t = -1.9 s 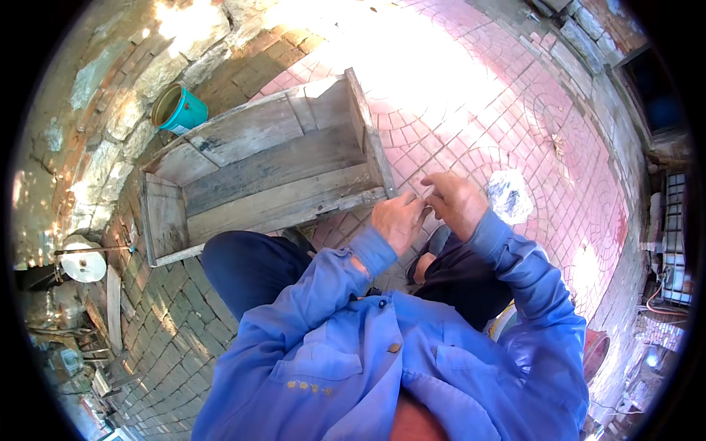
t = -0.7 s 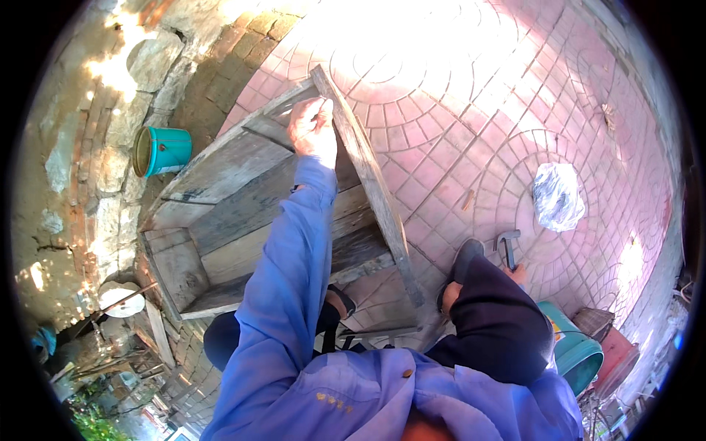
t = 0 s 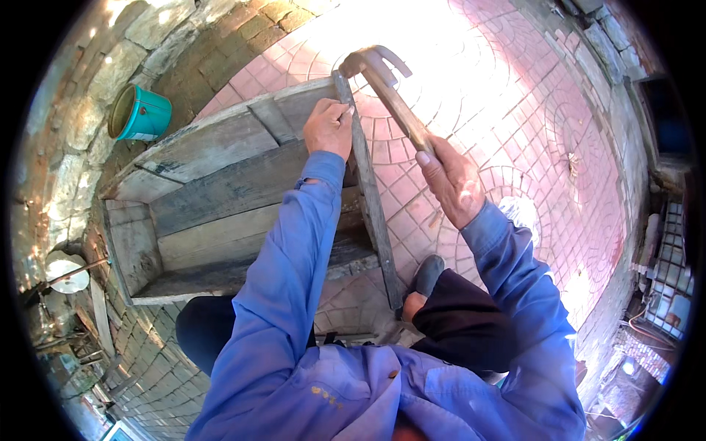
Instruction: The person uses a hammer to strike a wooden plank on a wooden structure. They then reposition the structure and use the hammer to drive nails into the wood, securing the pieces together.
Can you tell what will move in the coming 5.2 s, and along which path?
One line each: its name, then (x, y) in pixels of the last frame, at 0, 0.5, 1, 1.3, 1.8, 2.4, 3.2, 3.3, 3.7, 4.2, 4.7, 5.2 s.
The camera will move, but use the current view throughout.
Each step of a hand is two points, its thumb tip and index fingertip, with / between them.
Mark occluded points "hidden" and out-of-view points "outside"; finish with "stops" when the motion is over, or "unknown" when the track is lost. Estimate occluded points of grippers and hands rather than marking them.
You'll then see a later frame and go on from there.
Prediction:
claw hammer with wooden handle: (395, 105) (392, 113) (418, 72) (395, 101) (396, 111) (378, 96) (386, 127) (381, 117) (386, 128) (458, 230) (467, 247) (467, 247)
weathered wooden box: (248, 204) (248, 204) (241, 201) (244, 203) (244, 202) (243, 204) (245, 202) (245, 202) (246, 203) (255, 201) (257, 189) (253, 190)
left hand: (349, 111)/(346, 109) (359, 119)/(342, 108) (376, 154)/(352, 158) (379, 156)/(352, 161) (378, 157)/(354, 161) (377, 155)/(355, 160) (375, 153)/(353, 159) (374, 154)/(353, 160) (373, 153)/(351, 158) (363, 149)/(344, 151) (353, 145)/(338, 144) (351, 146)/(332, 145)
right hand: (420, 156)/(419, 148) (417, 156)/(418, 156) (432, 137)/(427, 141) (417, 138)/(429, 147) (419, 147)/(429, 161) (415, 145)/(422, 158) (410, 148)/(417, 155) (404, 149)/(415, 164) (403, 150)/(413, 164) (448, 246)/(451, 257) (504, 245)/(503, 246) (503, 245)/(503, 247)

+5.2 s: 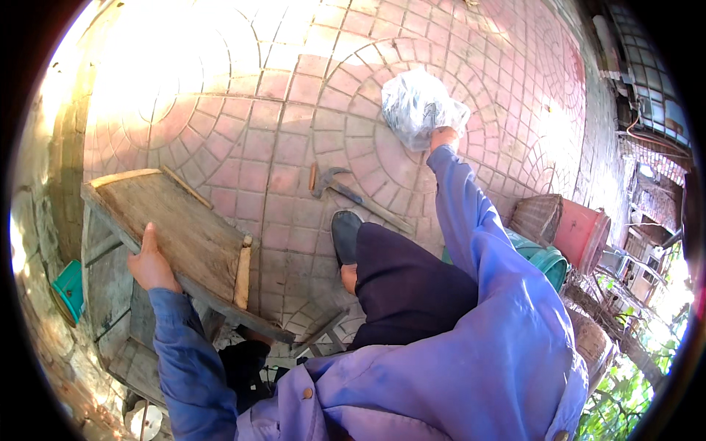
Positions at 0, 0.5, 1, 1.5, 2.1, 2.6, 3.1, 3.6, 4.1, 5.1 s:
small metal nail: hidden hidden hidden hidden (232, 315) (233, 308) (186, 291) (194, 289) (195, 291) (194, 270)
left hand: (148, 222)/(146, 227) (148, 224)/(148, 229) (148, 222)/(150, 229) (126, 226)/(135, 223) (239, 323)/(241, 309) (217, 314)/(224, 303) (181, 294)/(181, 289) (191, 292)/(193, 288) (189, 293)/(191, 288) (196, 272)/(197, 271)
right hand: (432, 129)/(435, 130) (416, 114)/(421, 109) (427, 119)/(425, 117) (424, 114)/(413, 109) (245, 323)/(241, 306) (256, 288)/(239, 286) (363, 173)/(369, 159) (368, 195)/(375, 185) (371, 202)/(374, 187) (337, 327)/(347, 303)

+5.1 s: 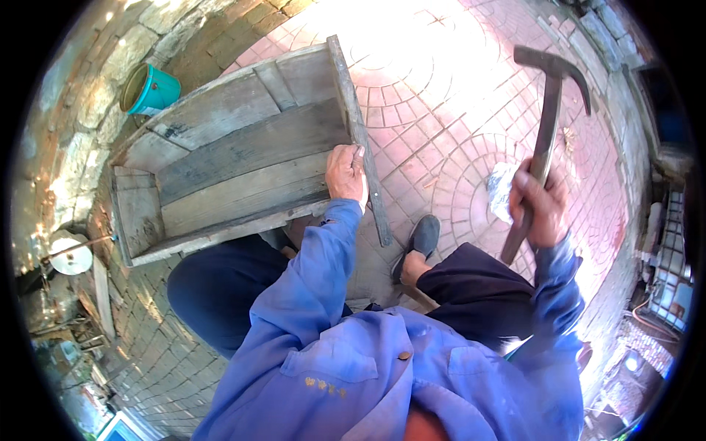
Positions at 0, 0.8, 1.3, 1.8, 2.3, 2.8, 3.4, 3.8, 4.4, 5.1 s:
claw hammer with wooden handle: (545, 138) (246, 222) (400, 194) (338, 181) (268, 202) (285, 205) (364, 123) (332, 140) (365, 140) (182, 235)
left hand: (361, 151)/(359, 151) (362, 149)/(360, 149) (361, 149)/(357, 148) (368, 153)/(365, 152) (370, 157)/(358, 142) (386, 179)/(355, 187) stops
right hand: (518, 176)/(519, 175) (420, 218)/(430, 225) (414, 220)/(423, 230) (418, 201)/(421, 204) (428, 190)/(432, 203) (438, 190)/(432, 202) (445, 179)/(437, 192) (437, 178)/(439, 187) (436, 193)/(437, 198) (405, 203)/(415, 207)

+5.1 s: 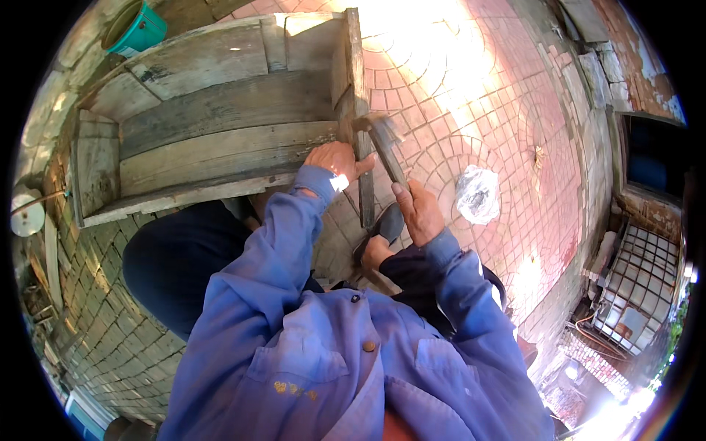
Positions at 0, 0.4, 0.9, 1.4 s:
claw hammer with wooden handle: (389, 161) (390, 161) (402, 143) (399, 144)
right hand: (397, 186)/(402, 193) (393, 181)/(397, 187) (410, 175)/(411, 189) (404, 183)/(403, 190)

